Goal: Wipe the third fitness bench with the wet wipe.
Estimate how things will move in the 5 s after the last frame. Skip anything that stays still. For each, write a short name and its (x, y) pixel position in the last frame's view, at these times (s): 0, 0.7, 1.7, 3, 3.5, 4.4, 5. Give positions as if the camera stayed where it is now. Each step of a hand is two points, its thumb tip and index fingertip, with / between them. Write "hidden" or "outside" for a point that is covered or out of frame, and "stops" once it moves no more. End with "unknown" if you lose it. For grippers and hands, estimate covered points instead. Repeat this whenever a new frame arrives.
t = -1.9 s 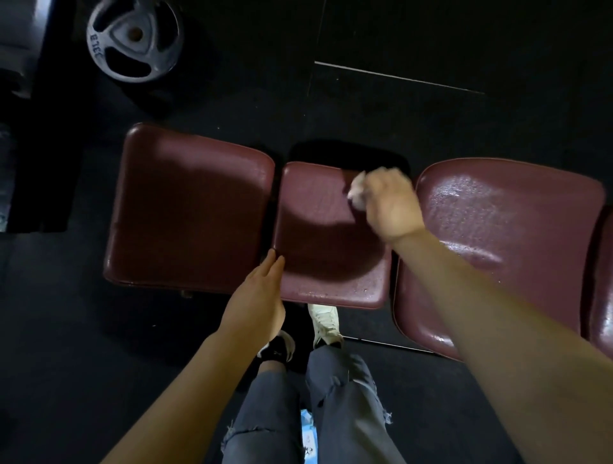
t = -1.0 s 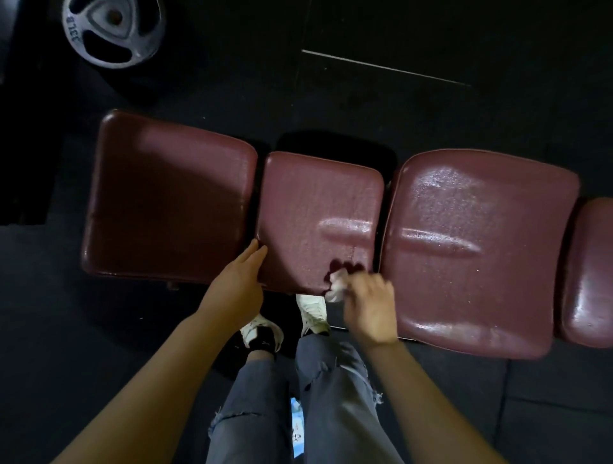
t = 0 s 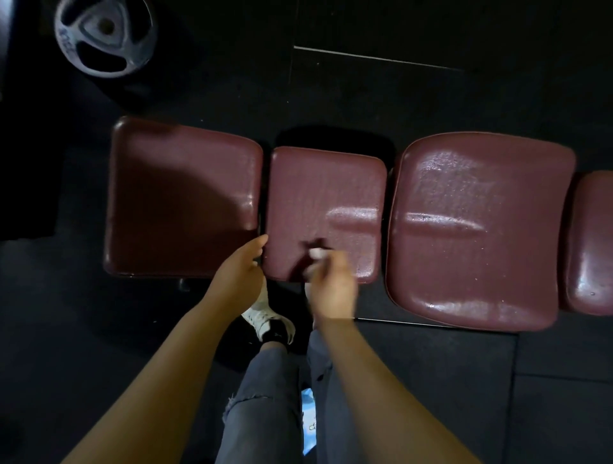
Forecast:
crumpled white wet wipe: (315, 260) (285, 260) (297, 199) (384, 159) (281, 166) outside outside
folded white wet wipe: hidden hidden hidden hidden (239, 340) outside outside
left hand: (250, 269)/(263, 237) (249, 265)/(262, 236) (251, 269)/(267, 231) (247, 265)/(266, 232) (227, 294)/(239, 258) outside outside
right hand: (319, 265)/(314, 262) (293, 257)/(287, 249) (301, 204)/(297, 195) (396, 173)/(394, 163) (282, 167)/(282, 167) outside outside

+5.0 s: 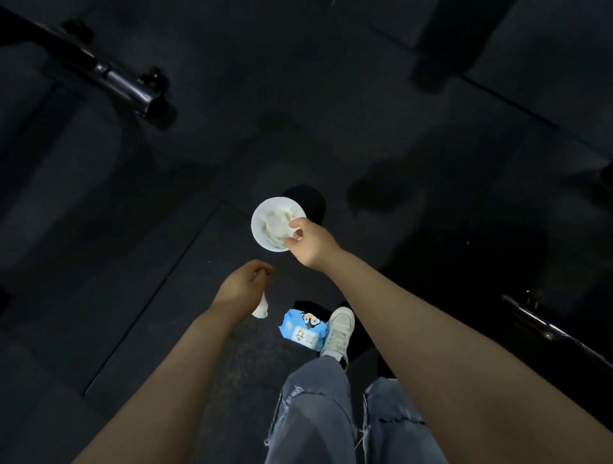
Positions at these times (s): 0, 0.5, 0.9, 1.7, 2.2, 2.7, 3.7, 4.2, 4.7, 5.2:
folded white wet wipe: (261, 307) (308, 267) (434, 372) outside outside outside outside outside outside outside
left hand: (260, 272)/(273, 271) (298, 228)/(312, 225) (453, 322)/(471, 328) outside outside outside outside outside outside outside
right hand: (286, 238)/(291, 223) (329, 290)/(326, 262) (452, 376)/(463, 343) outside outside outside outside outside outside outside

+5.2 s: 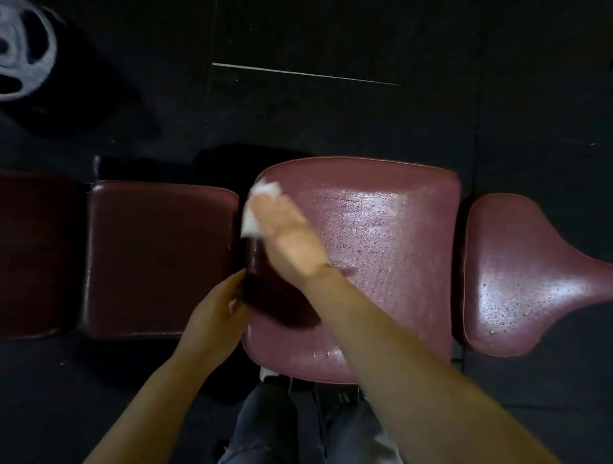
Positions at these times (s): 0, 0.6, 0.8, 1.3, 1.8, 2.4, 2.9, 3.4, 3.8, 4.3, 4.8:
folded white wet wipe: (259, 209) (290, 220) (315, 238) (281, 273) (261, 278) (257, 300) (315, 289) (418, 329) (430, 331) (321, 339) (278, 350)
left hand: (247, 296)/(261, 264) (240, 319)/(247, 279) (244, 331)/(253, 290) (241, 334)/(245, 291) (236, 340)/(245, 293) (237, 358)/(244, 311) (240, 379)/(244, 329) (243, 388)/(239, 336) (240, 387)/(240, 335) (240, 387)/(239, 336) (241, 387)/(247, 339)
right hand: (273, 225)/(255, 202) (306, 240)/(300, 220) (333, 252)/(317, 234) (307, 281)/(283, 265) (282, 292)/(268, 269) (285, 318)/(264, 292) (321, 319)/(316, 299) (408, 357)/(402, 336) (450, 365)/(433, 334) (358, 367)/(330, 342) (291, 387)/(273, 355)

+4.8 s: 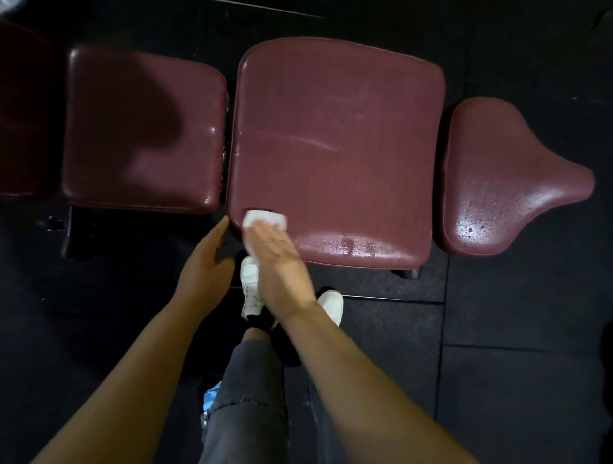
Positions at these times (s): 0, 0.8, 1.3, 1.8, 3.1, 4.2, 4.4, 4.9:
folded white wet wipe: (263, 224) (274, 237) (389, 258) (372, 270) (243, 77) (306, 46) (282, 224) (305, 222)
left hand: (226, 262)/(232, 212) (226, 261)/(225, 217) (237, 264)/(232, 214) (234, 253)/(225, 220) (213, 215)/(223, 187) (225, 211)/(224, 184) (234, 215)/(226, 184) (260, 199)/(262, 155)
right hand: (275, 257)/(258, 232) (271, 269)/(255, 253) (426, 286)/(389, 273) (392, 261)/(374, 247) (252, 86)/(249, 90) (323, 63)/(320, 56) (313, 240)/(288, 232) (327, 235)/(312, 226)

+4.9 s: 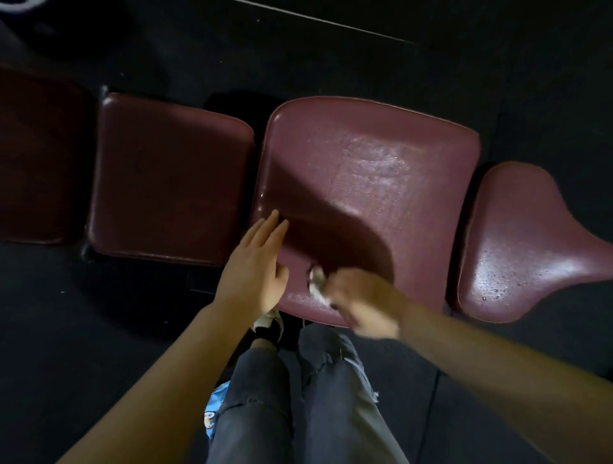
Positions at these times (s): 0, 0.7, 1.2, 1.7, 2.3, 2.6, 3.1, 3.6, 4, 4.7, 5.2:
folded white wet wipe: (319, 286) (350, 296) (371, 315) (402, 279) (427, 299) (457, 196) (439, 306) (466, 185) (440, 313) (528, 282) (570, 189)
left hand: (278, 262)/(283, 217) (310, 260)/(323, 216) (323, 261)/(338, 218) (340, 258)/(355, 218) (361, 252)/(382, 214) (361, 254)/(386, 216) (363, 255)/(386, 216) (363, 257)/(389, 214) (359, 248)/(386, 216) (402, 261)/(414, 224) (470, 251)/(476, 216)
right hand: (340, 303)/(326, 290) (371, 295)/(355, 282) (396, 336)/(371, 316) (415, 302)/(404, 282) (429, 323)/(424, 306) (460, 207)/(458, 203) (440, 320)/(435, 313) (468, 204)/(465, 192) (441, 325)/(436, 321) (531, 280)/(531, 282) (585, 192)/(574, 192)

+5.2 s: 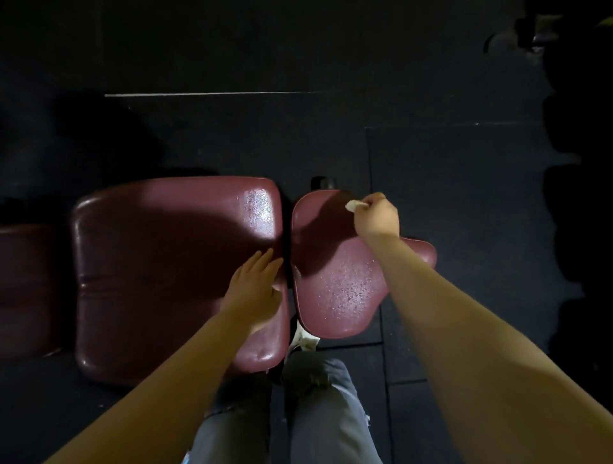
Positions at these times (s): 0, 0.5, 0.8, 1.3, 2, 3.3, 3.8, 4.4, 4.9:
folded white wet wipe: (355, 206) (368, 201) (296, 237) (292, 240) (294, 256) (389, 284) (392, 264) (347, 298) (309, 347)
left hand: (276, 284)/(280, 250) (264, 279)/(270, 241) (264, 281)/(272, 244) (263, 288)/(271, 248) (263, 287)/(270, 248) (289, 330)/(294, 292) (279, 339)/(280, 303) (286, 337)/(286, 297) (288, 338)/(292, 300)
right hand: (364, 206)/(362, 207) (368, 205)/(368, 203) (297, 262)/(289, 261) (293, 261)/(285, 255) (287, 282)/(281, 266) (388, 287)/(383, 287) (398, 274)/(387, 262) (355, 309)/(347, 304) (317, 360)/(313, 350)

